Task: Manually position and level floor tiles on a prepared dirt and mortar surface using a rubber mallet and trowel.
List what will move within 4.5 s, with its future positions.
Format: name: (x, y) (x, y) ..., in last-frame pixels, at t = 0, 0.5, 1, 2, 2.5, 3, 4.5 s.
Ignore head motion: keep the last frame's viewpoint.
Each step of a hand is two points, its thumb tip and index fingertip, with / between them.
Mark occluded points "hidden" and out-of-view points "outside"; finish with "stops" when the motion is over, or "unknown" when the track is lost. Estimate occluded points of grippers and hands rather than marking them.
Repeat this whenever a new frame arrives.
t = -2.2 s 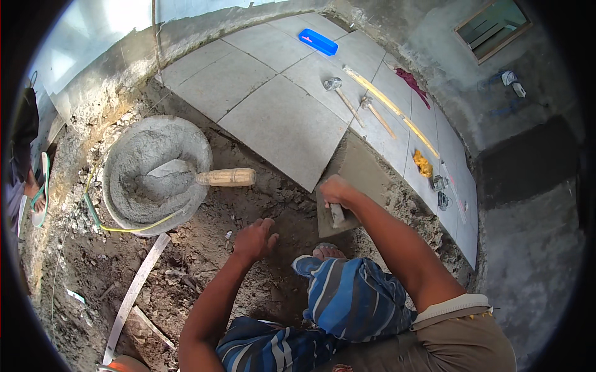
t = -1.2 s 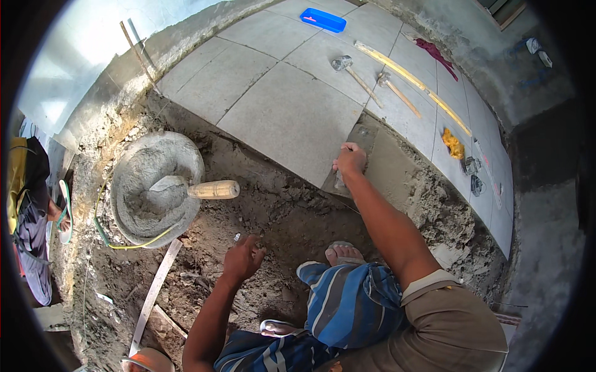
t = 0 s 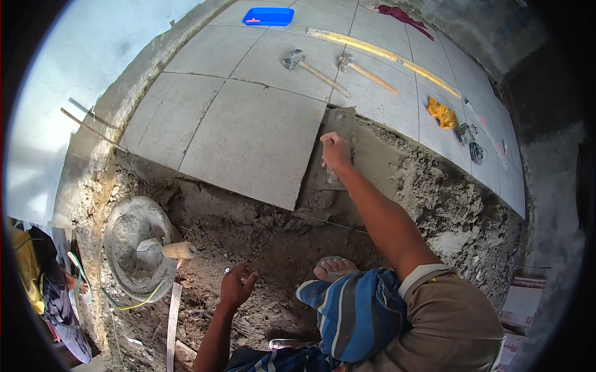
flat steel finishing trowel: (337, 151) (381, 161) (375, 156) (415, 167) hidden hidden (397, 139)
rubber mallet with wooden handle: (311, 70) (311, 70) (311, 70) (311, 70) (311, 70) (308, 69) (241, 106)
left hand: (256, 275)/(250, 268) (254, 274)/(247, 266) (278, 253)/(272, 239) (271, 251)/(264, 237) (266, 186)/(242, 158) (278, 177)/(246, 141) (278, 175)/(245, 136)
right hand: (327, 140)/(321, 141) (361, 166)/(354, 167) (345, 169)/(342, 169) (419, 181)/(414, 183) (376, 127)/(379, 117) (319, 84)/(325, 81) (260, 113)/(268, 116)

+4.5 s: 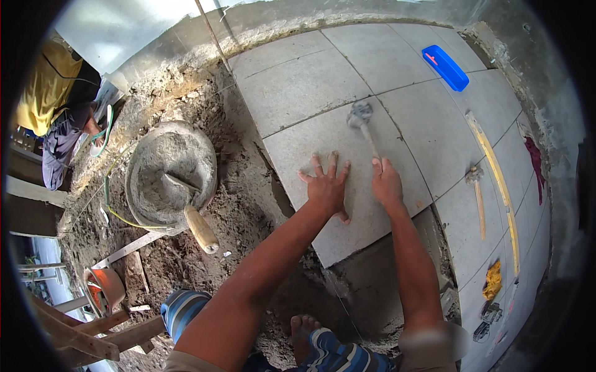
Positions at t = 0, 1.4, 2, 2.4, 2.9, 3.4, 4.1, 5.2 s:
rubber mallet with wooden handle: (369, 139) (402, 144) (398, 134) (412, 165) (416, 177) (395, 145) (407, 205) (381, 265)
left hand: (342, 223)/(347, 163) (347, 207)/(359, 149) unknown
right hand: (377, 158)/(380, 164) (398, 167)/(400, 177) (393, 159)/(395, 168) (406, 194)/(407, 201) (403, 206)/(404, 213) (390, 171)/(392, 180) (399, 231)/(401, 238) (375, 284)/(379, 282)

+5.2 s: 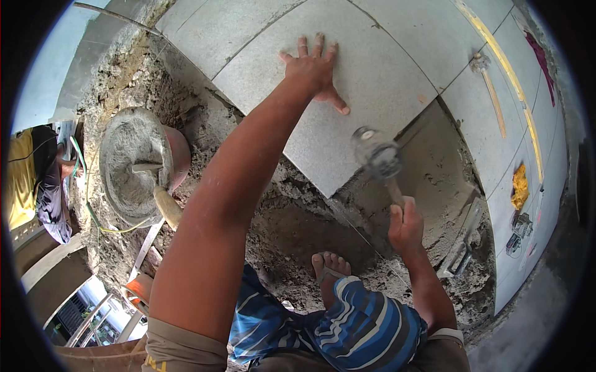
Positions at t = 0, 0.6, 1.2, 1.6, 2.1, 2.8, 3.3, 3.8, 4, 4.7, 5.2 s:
rubber mallet with wooden handle: (391, 183) (361, 191) (389, 156) (374, 127) (347, 75) (324, 42) (299, 45) (303, 46) (329, 46) (348, 5) (347, 13)
left hand: (338, 112)/(335, 42) (340, 112)/(334, 42) (324, 137)/(297, 68) unknown
right hand: (391, 204)/(395, 200) (372, 216)/(380, 215) (393, 189)/(391, 184) (384, 160)/(386, 163) (364, 108)/(373, 113) (340, 71)/(351, 81) (317, 68)/(328, 74) (322, 67)/(333, 74) (341, 71)/(350, 81) (357, 30)/(362, 40) (359, 33)/(365, 43)

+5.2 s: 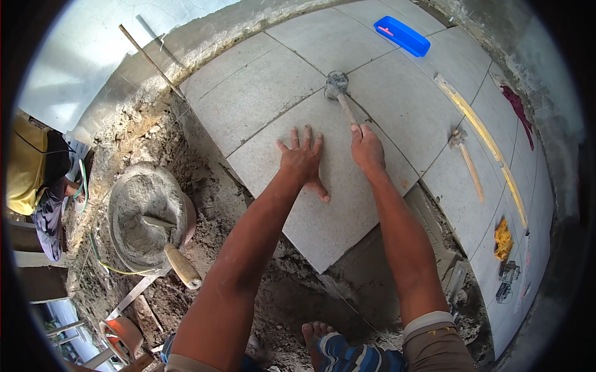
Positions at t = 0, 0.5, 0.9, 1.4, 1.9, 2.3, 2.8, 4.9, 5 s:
rubber mallet with wooden handle: (346, 107) (345, 108) (348, 110) (354, 111) (350, 116) (345, 115) (353, 124) (365, 106) (361, 103)
right hand: (354, 127)/(358, 134) (354, 132)/(358, 139) (356, 135)/(360, 142) (361, 134)/(364, 142) (361, 137)/(365, 145) (357, 133)/(362, 141) (365, 145)/(369, 154) (372, 141)/(371, 139) (369, 137)/(368, 134)

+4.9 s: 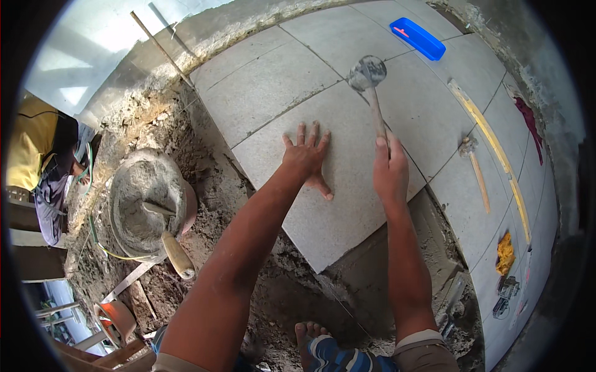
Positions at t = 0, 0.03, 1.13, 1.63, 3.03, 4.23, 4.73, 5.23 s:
rubber mallet with wooden handle: (375, 105) (372, 102) (339, 118) (328, 118) (378, 236) (359, 245) (356, 248) (362, 243)
right hand: (381, 142)/(380, 139) (377, 137)/(378, 134) (353, 147)/(357, 141) (343, 146)/(348, 138) (379, 261)/(384, 247) (365, 272)/(371, 257) (363, 271)/(369, 255) (371, 270)/(378, 255)

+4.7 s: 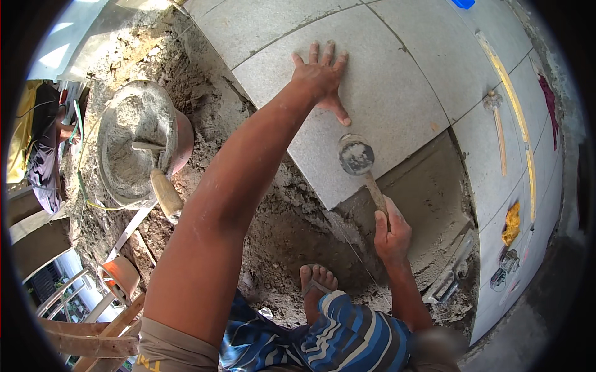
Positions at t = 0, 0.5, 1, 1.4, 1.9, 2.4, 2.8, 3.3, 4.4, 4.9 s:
rubber mallet with wooden handle: (372, 185) (378, 180) (414, 166) (411, 149) (423, 119) (422, 117) (414, 73) (387, 39) (387, 33) (393, 38)
right hand: (377, 212)/(385, 195) (386, 212)/(394, 196) (412, 201)/(419, 186) (410, 182)/(418, 169) (419, 157)/(425, 147) (418, 153)/(425, 144) (414, 107)/(418, 101) (395, 65)/(396, 68) (394, 58)/(396, 61) (400, 65)/(401, 70)

